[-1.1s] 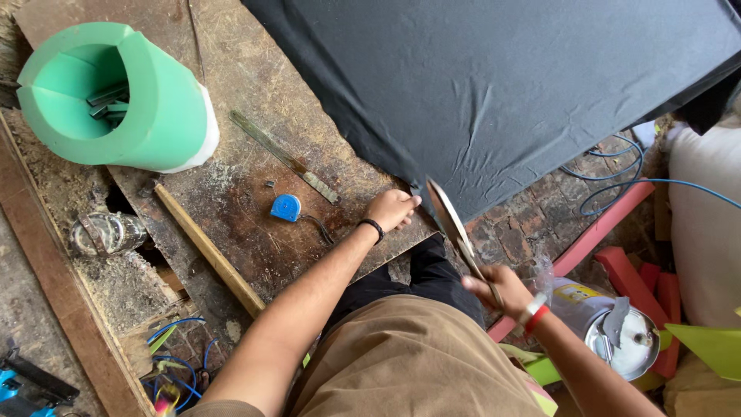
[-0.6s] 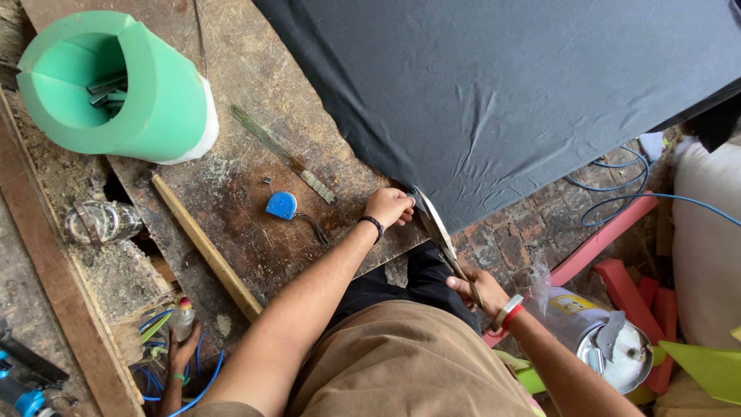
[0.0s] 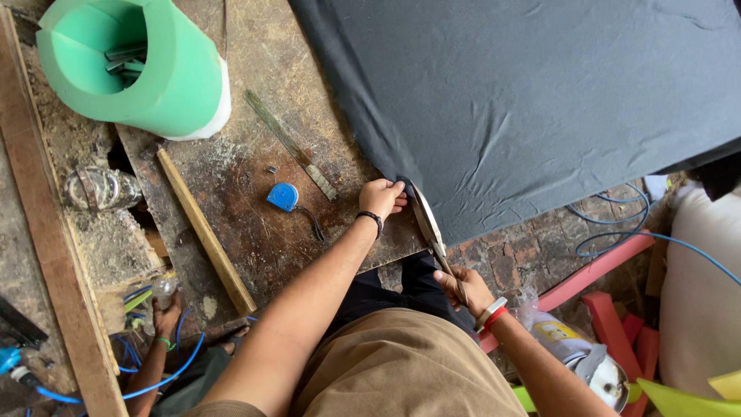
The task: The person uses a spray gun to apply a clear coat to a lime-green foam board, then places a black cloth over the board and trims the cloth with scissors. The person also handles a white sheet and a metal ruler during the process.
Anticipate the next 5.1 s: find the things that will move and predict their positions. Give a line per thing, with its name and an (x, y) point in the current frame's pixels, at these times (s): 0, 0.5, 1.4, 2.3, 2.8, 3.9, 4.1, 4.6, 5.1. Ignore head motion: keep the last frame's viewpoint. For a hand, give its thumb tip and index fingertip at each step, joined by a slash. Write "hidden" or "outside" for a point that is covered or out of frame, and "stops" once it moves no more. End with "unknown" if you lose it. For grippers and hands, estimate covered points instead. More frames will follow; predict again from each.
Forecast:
large metal scissors: (437, 244) (418, 206) outside (475, 126) (739, 296) (724, 220) (727, 203) outside outside
large black cloth: (515, 93) (528, 62) (544, 9) (559, 45) (559, 45) (590, 35) (580, 49) (593, 50) (589, 48)
black cloth strip: hidden hidden (319, 59) (417, 103) (701, 258) hidden hidden hidden hidden
left hand: (402, 182)/(404, 190) (388, 180)/(387, 184) (350, 208)/(347, 211) (402, 172)/(391, 173) (691, 229)/(670, 225) (694, 128)/(700, 129) (692, 121)/(699, 117) (716, 126)/outside (717, 121)/(721, 118)
right hand: (435, 270)/(447, 286) (418, 228)/(431, 249) (326, 5)/(341, 35) (464, 155)/(473, 179) (710, 317)/(689, 329) (727, 242)/(723, 265) (735, 226)/(733, 251) outside outside

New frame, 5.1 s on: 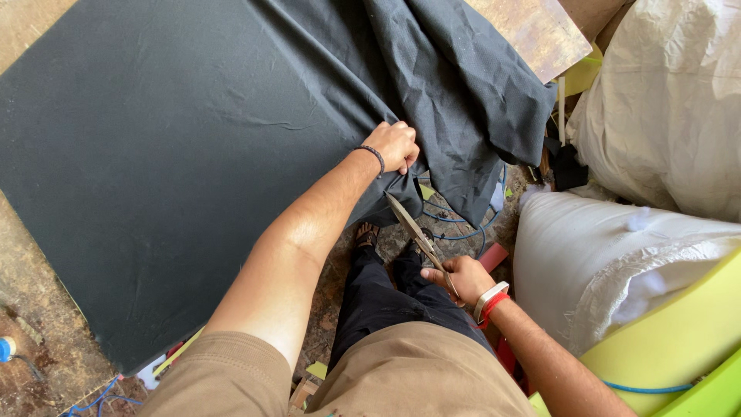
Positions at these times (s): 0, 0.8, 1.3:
large metal scissors: (424, 246) (405, 220) (355, 148)
large black cloth: (266, 133) (264, 136) (255, 121)
right hand: (421, 272)/(448, 289) (400, 245)/(423, 249) (366, 176)/(376, 176)

